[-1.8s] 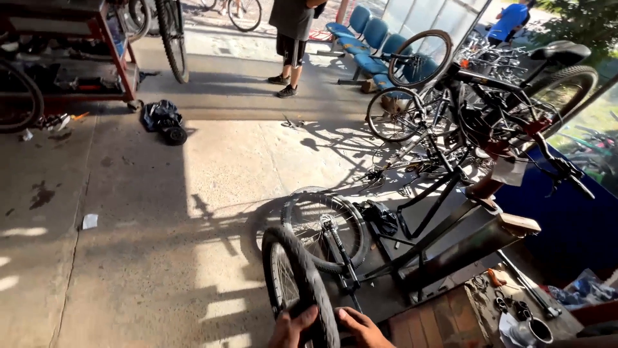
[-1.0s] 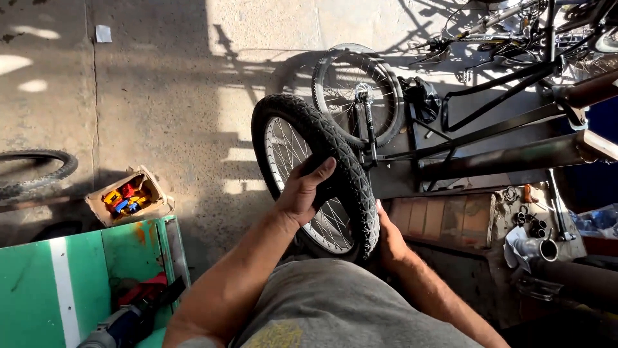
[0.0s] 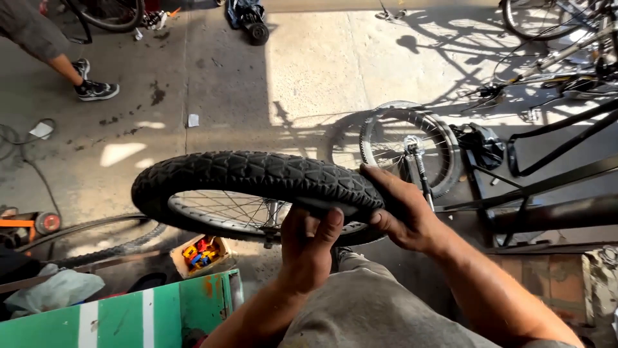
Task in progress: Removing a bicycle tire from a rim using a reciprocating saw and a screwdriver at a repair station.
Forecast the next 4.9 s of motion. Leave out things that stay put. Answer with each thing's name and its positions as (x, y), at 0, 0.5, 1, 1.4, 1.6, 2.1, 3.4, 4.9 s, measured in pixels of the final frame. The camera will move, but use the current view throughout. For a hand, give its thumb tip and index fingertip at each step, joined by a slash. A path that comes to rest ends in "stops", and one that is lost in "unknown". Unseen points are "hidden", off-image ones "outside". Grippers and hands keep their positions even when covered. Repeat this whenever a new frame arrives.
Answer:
bicycle wheel with black tire: (259, 198) (287, 133) (281, 85) (254, 64) (214, 53) (223, 24) (223, 13) outside
left hand: (338, 213)/(337, 202) (334, 135)/(298, 103) (313, 91)/(289, 73) (262, 54)/(264, 55) (232, 43)/(238, 43) (237, 4)/(238, 10) (219, 7)/(212, 5) outside
right hand: (375, 219)/(366, 168) (369, 122)/(338, 83) (350, 76)/(321, 31) (290, 35)/outside (257, 13)/outside outside outside outside

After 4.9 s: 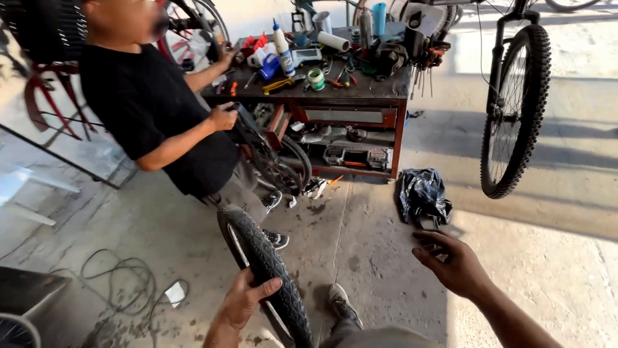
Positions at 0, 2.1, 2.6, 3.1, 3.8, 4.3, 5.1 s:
bicycle wheel with black tire: (263, 276) hidden hidden (311, 90) (307, 72) (302, 67) (306, 62)
yellow and blue handled screwdriver: hidden (451, 50) (439, 51) (381, 77) (354, 99) (356, 115) (327, 40)
right hand: (418, 253)/(415, 236) (452, 54)/(460, 49) (421, 67)/(431, 60) (368, 87)/(372, 87) (344, 103)/(346, 109) (348, 116)/(352, 120) (322, 44)/(334, 33)

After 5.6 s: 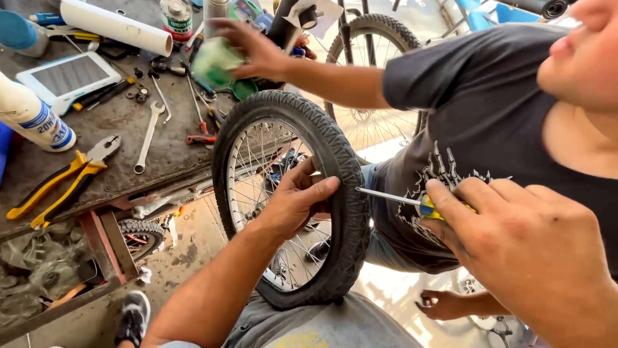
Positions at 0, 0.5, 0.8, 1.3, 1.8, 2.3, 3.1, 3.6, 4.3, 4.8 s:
yellow and blue handled screwdriver: (417, 203) (411, 199) (406, 199) (403, 194) (383, 196) (384, 192) (379, 188) (381, 185) (368, 178) (348, 181)
left hand: (337, 182)/(341, 167) (335, 184)/(339, 170) (331, 185)/(335, 174) (336, 185)/(340, 172) (340, 189)/(337, 183) (342, 190)/(335, 186) (339, 190)/(334, 178) (337, 190)/(331, 175) (325, 189)/(315, 169) (316, 186)/(305, 172)
right hand: (431, 216)/(443, 190) (454, 193)/(437, 190) (457, 194)/(429, 178) (448, 191)/(423, 177) (423, 198)/(420, 202) (407, 202)/(416, 193) (417, 185)/(413, 187) (398, 196)/(408, 176) (378, 190)/(394, 169) (360, 190)/(370, 169)

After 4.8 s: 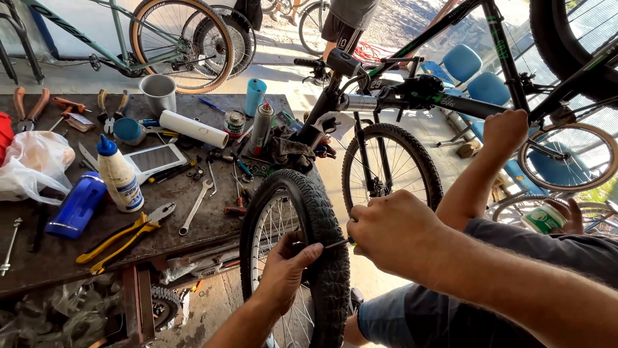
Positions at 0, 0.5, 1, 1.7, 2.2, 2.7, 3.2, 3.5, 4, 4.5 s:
bicycle wheel with black tire: (294, 261) (293, 266) (278, 257) (275, 256) (276, 254) (280, 252) (281, 255) (282, 255) (282, 251) (287, 243)
yellow and blue handled screwdriver: (346, 242) (357, 239) (372, 239) hidden hidden (379, 281) hidden hidden hidden hidden
left hand: (320, 247)/(313, 236) (312, 259)/(311, 250) (323, 270)/(327, 260) (369, 282)/(345, 247) (346, 288)/(338, 258) (338, 279)/(338, 267) (345, 309)/(348, 288) (353, 311)/(355, 293) (324, 255)/(330, 240) (335, 247)/(334, 236)
right hand: (356, 250)/(364, 233) (364, 250)/(373, 232) (378, 249)/(370, 234) (343, 240)/(389, 256) (349, 237)/(379, 260) (368, 249)/(358, 252) (374, 237)/(351, 248) (374, 232)/(353, 243) (368, 239)/(347, 246) (358, 237)/(333, 234)

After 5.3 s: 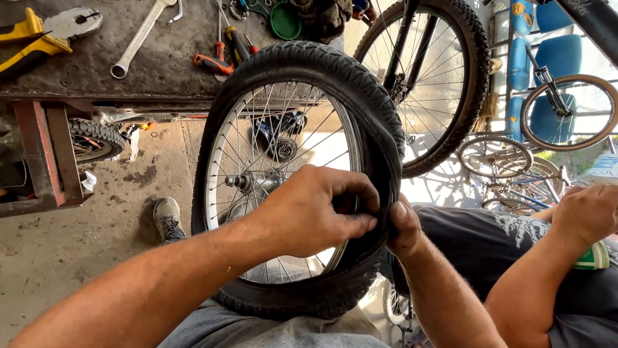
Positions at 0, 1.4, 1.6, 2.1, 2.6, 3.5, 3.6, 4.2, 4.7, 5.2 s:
bicycle wheel with black tire: (295, 177) (284, 165) (282, 163) (292, 172) (296, 180) (281, 184) (282, 182) (294, 182) stops
yellow and blue handled screwdriver: hidden hidden hidden hidden hidden (345, 239) (346, 239) hidden hidden (363, 241)
left hand: (371, 224)/(375, 218) (365, 261)/(384, 223) (371, 257)/(380, 226) (371, 229)/(373, 218) (357, 226)/(347, 211) (362, 205)/(369, 204) (363, 205)/(368, 203) (349, 236)/(370, 215) (358, 233)/(368, 213) (356, 217)/(362, 205)
right hand: (393, 206)/(352, 203) (396, 203)/(334, 211) (390, 199)/(336, 208) (383, 200)/(345, 211) (360, 209)/(349, 231) (350, 208)/(333, 226) (352, 208)/(333, 227) (451, 220)/(429, 213) (449, 216)/(430, 210) (371, 207)/(354, 235)

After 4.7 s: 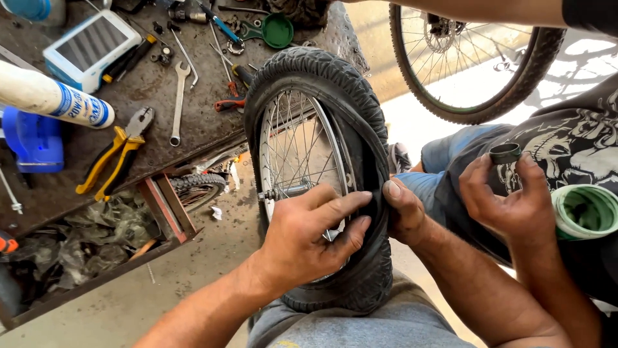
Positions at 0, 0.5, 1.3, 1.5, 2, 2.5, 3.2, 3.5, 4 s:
bicycle wheel with black tire: (317, 179) (322, 177) (309, 189) (309, 189) (339, 182) (319, 170) (306, 172) (305, 170) (312, 163)
yellow and blue handled screwdriver: hidden (401, 218) (398, 313) (317, 195) (366, 177) (386, 136) (357, 193) (380, 206) (387, 201)
left hand: (365, 219)/(368, 195) (348, 206)/(349, 192) (396, 328)/(392, 299) (346, 223)/(343, 223) (397, 191)/(395, 187) (400, 148)/(398, 130) (349, 214)/(360, 183) (360, 224)/(378, 203) (367, 218)/(386, 197)
right hand: (523, 158)/(494, 158) (396, 182)/(394, 213) (514, 337)/(446, 303) (435, 223)/(454, 169) (405, 226)/(446, 179) (421, 184)/(449, 154) (431, 213)/(443, 187) (439, 216)/(453, 188) (446, 215)/(460, 187)

